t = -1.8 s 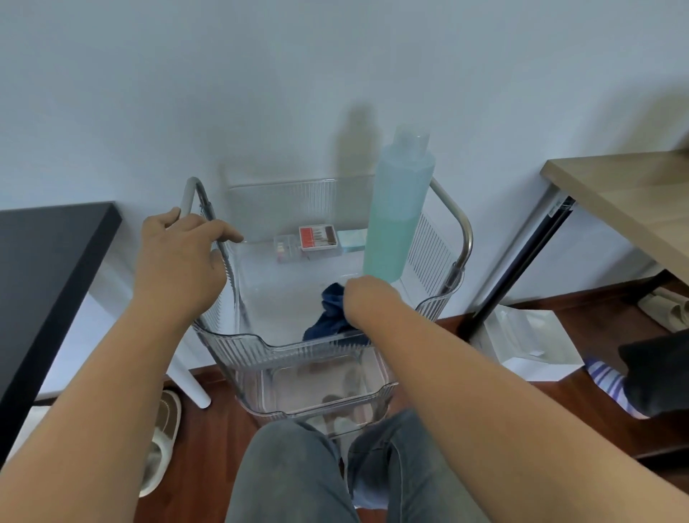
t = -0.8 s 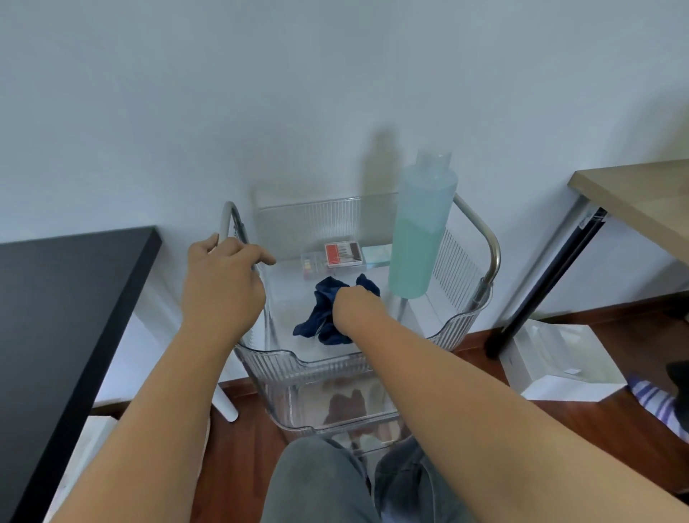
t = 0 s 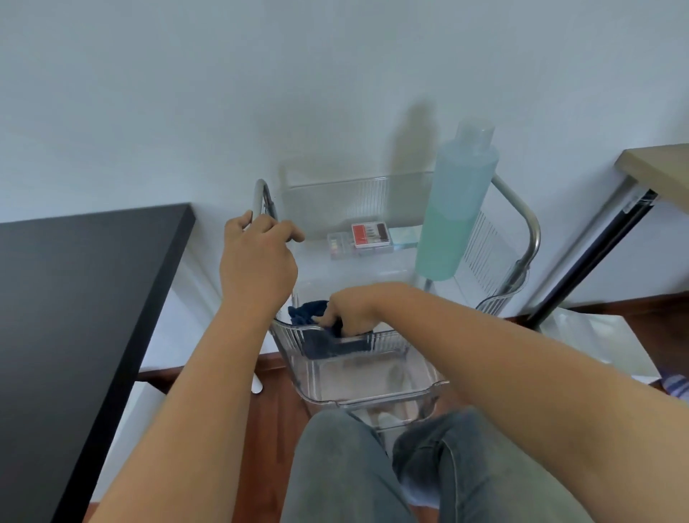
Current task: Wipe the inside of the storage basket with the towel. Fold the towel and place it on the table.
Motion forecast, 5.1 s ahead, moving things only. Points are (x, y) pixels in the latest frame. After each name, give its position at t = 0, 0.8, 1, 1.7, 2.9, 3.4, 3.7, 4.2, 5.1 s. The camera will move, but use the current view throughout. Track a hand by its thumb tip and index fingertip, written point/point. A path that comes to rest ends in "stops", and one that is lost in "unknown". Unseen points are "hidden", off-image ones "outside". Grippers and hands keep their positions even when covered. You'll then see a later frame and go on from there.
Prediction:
dark blue towel: (323, 332) (344, 322) (308, 333) (344, 296) (374, 293) (366, 255) (370, 260) (319, 240) outside
left hand: (272, 239)/(294, 231) (277, 242)/(300, 231) (276, 244)/(297, 233) (261, 247)/(292, 234) (285, 243)/(291, 239) (355, 225)/(355, 241) (364, 215)/(363, 228) (281, 137)/(285, 143) unknown
right hand: (348, 328)/(336, 341) (351, 324)/(362, 319) (316, 322)/(315, 313) (370, 295)/(364, 285) (405, 283)/(376, 280) (372, 267)/(379, 222) (383, 227)/(371, 174) (355, 209)/(331, 195) outside

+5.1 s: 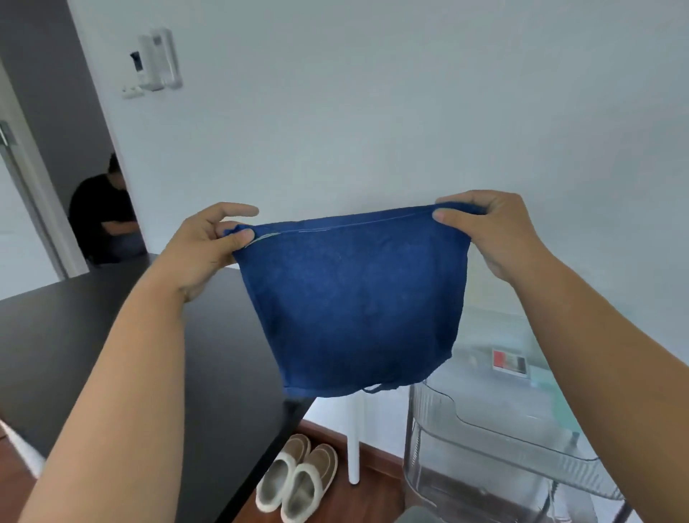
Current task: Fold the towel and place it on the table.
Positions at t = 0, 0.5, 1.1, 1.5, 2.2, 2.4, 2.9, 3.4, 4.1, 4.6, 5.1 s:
dark blue towel: (358, 300) (273, 307) (230, 274) (214, 379) (229, 389) (231, 385) (237, 386) (254, 383) (269, 374) (274, 371) (281, 371)
left hand: (251, 237)/(259, 217) (174, 253)/(172, 253) (128, 244)/(129, 245) (81, 388)/(80, 385) (130, 367)/(134, 368) (133, 365)/(138, 365) (235, 342)/(236, 329) (295, 344)/(292, 346) (313, 323)/(310, 331) (316, 318)/(315, 326) (320, 310)/(321, 314)
right hand: (433, 216)/(435, 203) (315, 227)/(324, 227) (301, 237)/(304, 237) (329, 352)/(316, 347) (298, 328)/(293, 326) (298, 328)/(294, 326) (319, 350)/(326, 350) (311, 370)/(316, 383) (334, 360)/(334, 361) (339, 340)/(335, 345) (356, 341)/(349, 353)

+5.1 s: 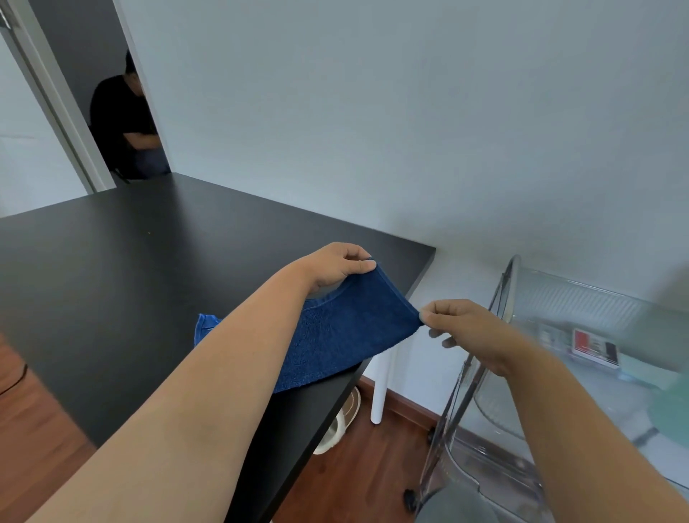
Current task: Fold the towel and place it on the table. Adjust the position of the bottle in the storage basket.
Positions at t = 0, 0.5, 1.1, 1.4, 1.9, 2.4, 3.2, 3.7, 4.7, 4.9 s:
dark blue towel: (325, 336) (335, 339) (333, 331) (315, 341) (294, 337) (292, 337) (231, 438) (246, 434) (307, 391) hidden
left hand: (373, 265)/(373, 270) (388, 266)/(388, 271) (378, 238)/(379, 242) (315, 228)/(320, 244) (242, 318)/(244, 305) (245, 328)/(249, 321) (170, 424)/(173, 387) (261, 422)/(258, 372) (673, 370)/(675, 345) outside
right hand: (422, 313)/(412, 326) (417, 301)/(407, 298) (436, 284)/(445, 266) (358, 292)/(359, 274) (256, 387)/(246, 355) (243, 396)/(249, 378) (222, 516)/(220, 506) (282, 451)/(296, 391) outside outside

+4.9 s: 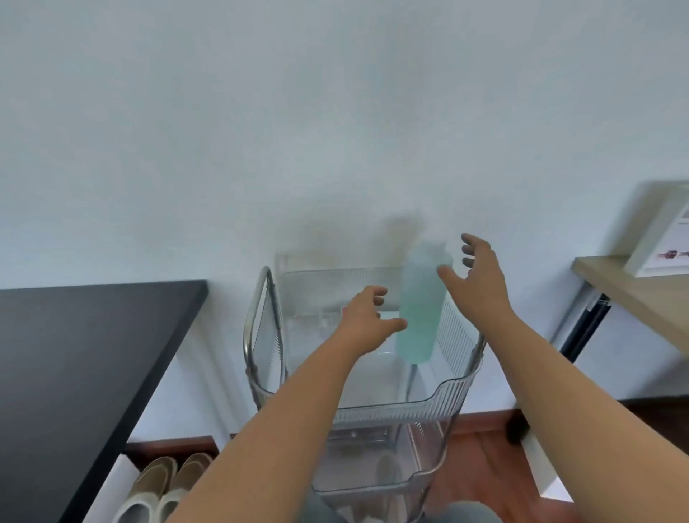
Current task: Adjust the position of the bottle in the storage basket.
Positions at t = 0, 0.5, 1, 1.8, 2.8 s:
translucent bottle of green liquid: (423, 302) (419, 300) (368, 318) (293, 291) (295, 282)
left hand: (407, 322)/(386, 292) (439, 321)/(409, 280) (391, 337)/(359, 298) (300, 302)/(272, 277) (310, 296)/(281, 279)
right hand: (440, 266)/(462, 236) (411, 272)/(435, 239) (358, 284)/(375, 250) (282, 269)/(291, 236) (287, 263)/(299, 225)

